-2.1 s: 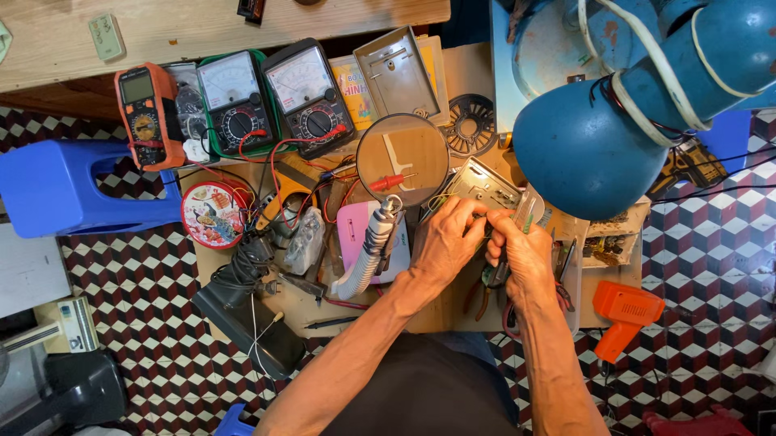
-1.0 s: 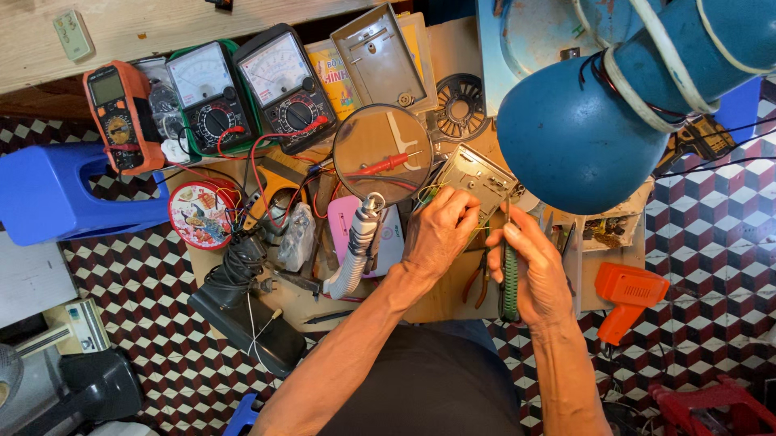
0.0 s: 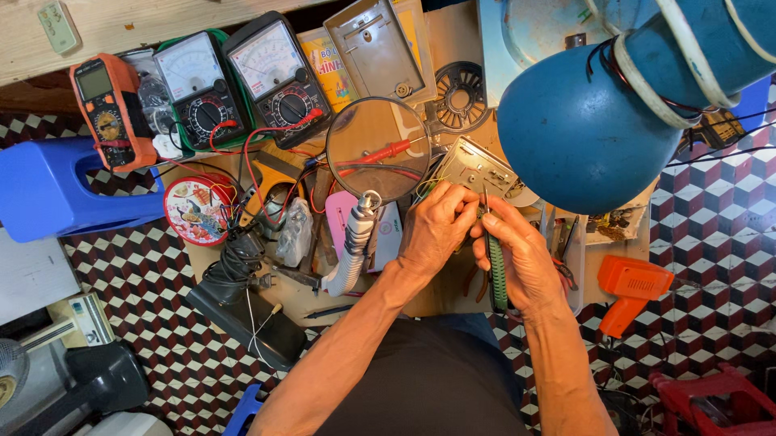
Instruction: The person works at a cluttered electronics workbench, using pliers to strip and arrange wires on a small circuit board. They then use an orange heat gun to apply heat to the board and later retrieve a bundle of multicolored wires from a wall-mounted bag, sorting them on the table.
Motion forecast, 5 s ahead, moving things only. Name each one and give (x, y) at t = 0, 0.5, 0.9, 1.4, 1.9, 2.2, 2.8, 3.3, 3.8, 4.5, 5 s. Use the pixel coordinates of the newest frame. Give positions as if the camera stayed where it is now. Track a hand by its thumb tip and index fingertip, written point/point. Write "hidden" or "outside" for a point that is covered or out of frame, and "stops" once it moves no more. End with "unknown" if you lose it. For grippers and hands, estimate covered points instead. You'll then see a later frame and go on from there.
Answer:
green-handled utility knife: (495, 257) (499, 250) (497, 253) (500, 251) (501, 254) (499, 251) (520, 249) (510, 201) (518, 196) (510, 198) (525, 195)
left hand: (474, 205)/(473, 200) (475, 204)/(473, 198) (475, 203)/(472, 197) (476, 203)/(472, 197) (476, 204)/(473, 198) (476, 204)/(471, 198) (474, 201)/(473, 193) (473, 196)/(476, 187) (476, 196)/(478, 188) (477, 191)/(480, 182) (485, 192)/(482, 182)
right hand: (490, 219)/(478, 198) (494, 216)/(482, 197) (488, 215)/(478, 197) (493, 215)/(481, 196) (494, 218)/(482, 196) (490, 215)/(482, 197) (510, 209)/(503, 192) (489, 194)/(495, 180) (493, 189)/(498, 201) (491, 194)/(501, 181) (499, 183)/(497, 189)

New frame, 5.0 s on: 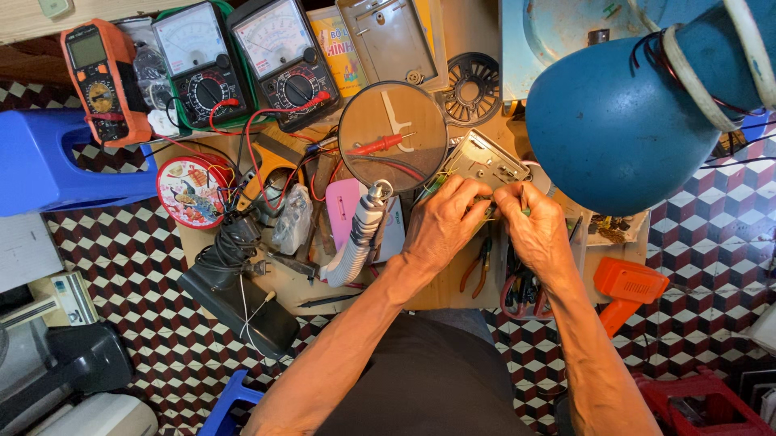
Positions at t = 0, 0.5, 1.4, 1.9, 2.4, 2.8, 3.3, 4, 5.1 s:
green-handled utility knife: (525, 208) (526, 209) (510, 257) (512, 255) (522, 253) (506, 259) (516, 256) (515, 259) (521, 258)
right hand: (500, 194)/(497, 200) (500, 192)/(496, 204) (492, 222)/(494, 190) (496, 221)/(494, 192) (510, 218)/(499, 192) (496, 223)/(488, 194) (513, 218)/(498, 193) (494, 223)/(490, 192) (502, 219)/(493, 193)

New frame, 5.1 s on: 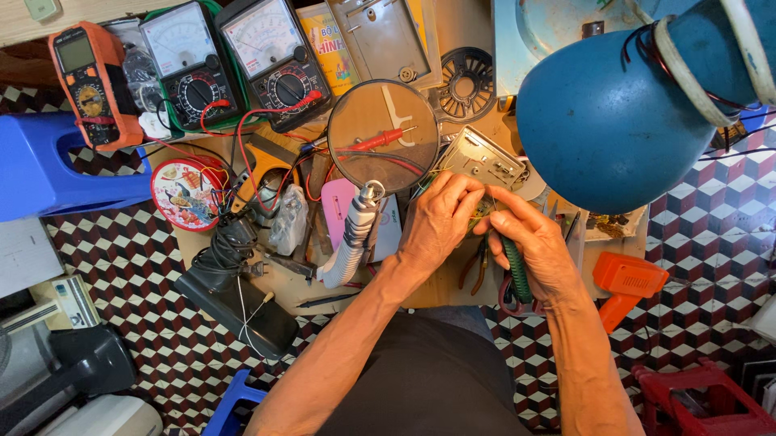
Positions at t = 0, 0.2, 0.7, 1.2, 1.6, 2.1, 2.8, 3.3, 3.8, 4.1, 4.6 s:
green-handled utility knife: (510, 252) (522, 253) (555, 246) (565, 259) stops
left hand: (477, 195)/(476, 190) (477, 195)/(476, 191) (473, 202)/(472, 197) (474, 199)/(473, 192) (476, 198)/(476, 192) (475, 197)/(475, 191) (477, 200)/(476, 193) (477, 202)/(477, 194) (485, 214)/(478, 198) (482, 205)/(477, 194) (476, 201)/(476, 195)
right hand: (496, 214)/(487, 187) (516, 212)/(507, 186) (542, 240)/(569, 222) (494, 221)/(488, 217) (495, 219)/(490, 210) (493, 217)/(487, 216) (496, 193)/(499, 191) (494, 193)/(496, 189) (496, 193)/(501, 182) stops

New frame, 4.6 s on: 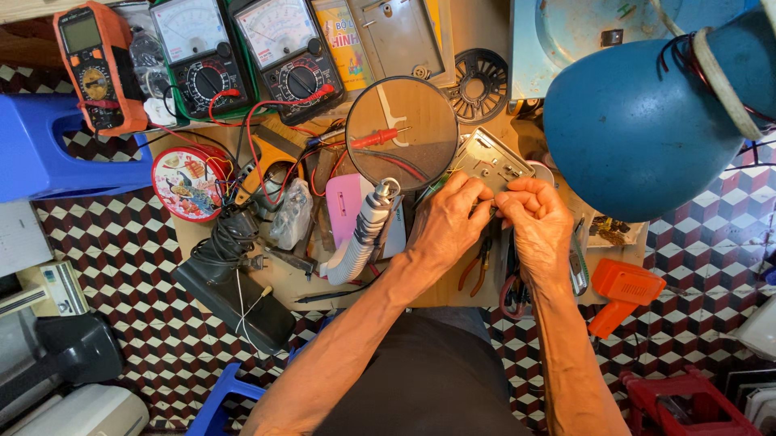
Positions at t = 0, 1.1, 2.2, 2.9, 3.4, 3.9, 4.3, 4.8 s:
right hand: (504, 197)/(509, 185) (511, 201)/(503, 195) (514, 196)/(504, 203) (505, 201)/(508, 192) (509, 204)/(507, 190) (516, 193)/(506, 204) (517, 200)/(524, 185) (509, 198)/(514, 193)

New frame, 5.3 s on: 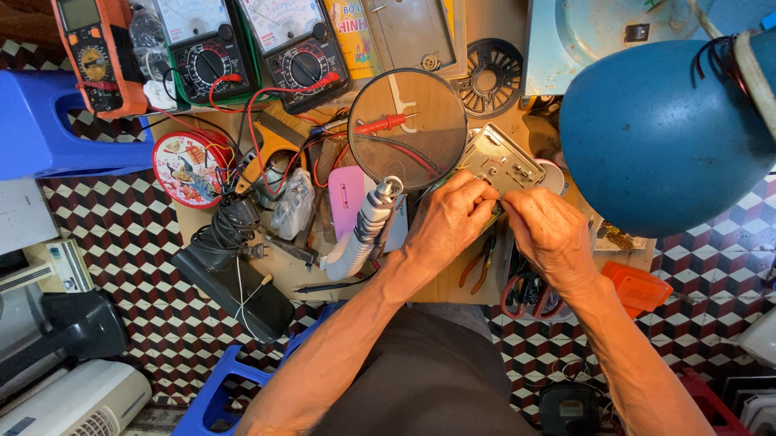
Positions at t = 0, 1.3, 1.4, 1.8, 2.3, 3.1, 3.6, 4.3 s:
orange soldering (heat) gun: (639, 287) (639, 287) (639, 287) (639, 287) (642, 300) (763, 332) (702, 259) (697, 256)
right hand: (506, 206)/(507, 198) (507, 207)/(510, 200) (505, 206)/(511, 199) (566, 207)/(552, 205) (611, 305)/(641, 304) (684, 299)/(692, 291) (637, 245)/(640, 249) (632, 245)/(632, 251)

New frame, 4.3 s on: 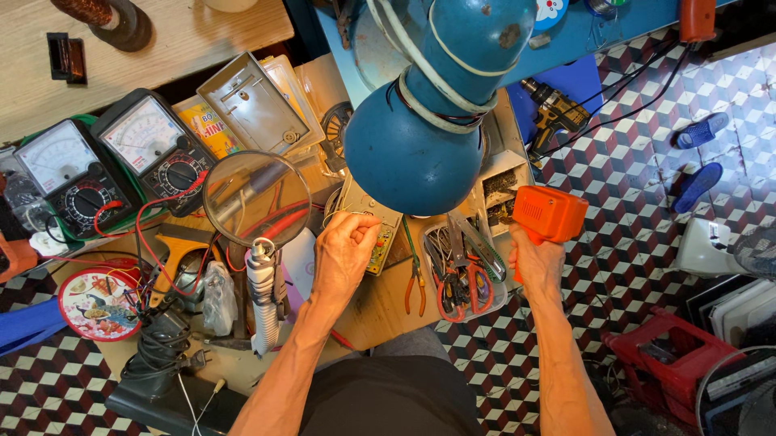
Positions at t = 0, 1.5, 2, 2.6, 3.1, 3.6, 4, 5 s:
orange soldering (heat) gun: (548, 218) (549, 218) (550, 217) (547, 245) (472, 278) (474, 274) (472, 274) (468, 271)
right hand: (513, 227)/(518, 232) (513, 227)/(519, 224) (514, 225)/(521, 223) (513, 251)/(521, 240) (440, 295)/(432, 287) (444, 296)/(434, 286) (443, 293)/(433, 285) (440, 293)/(427, 281)

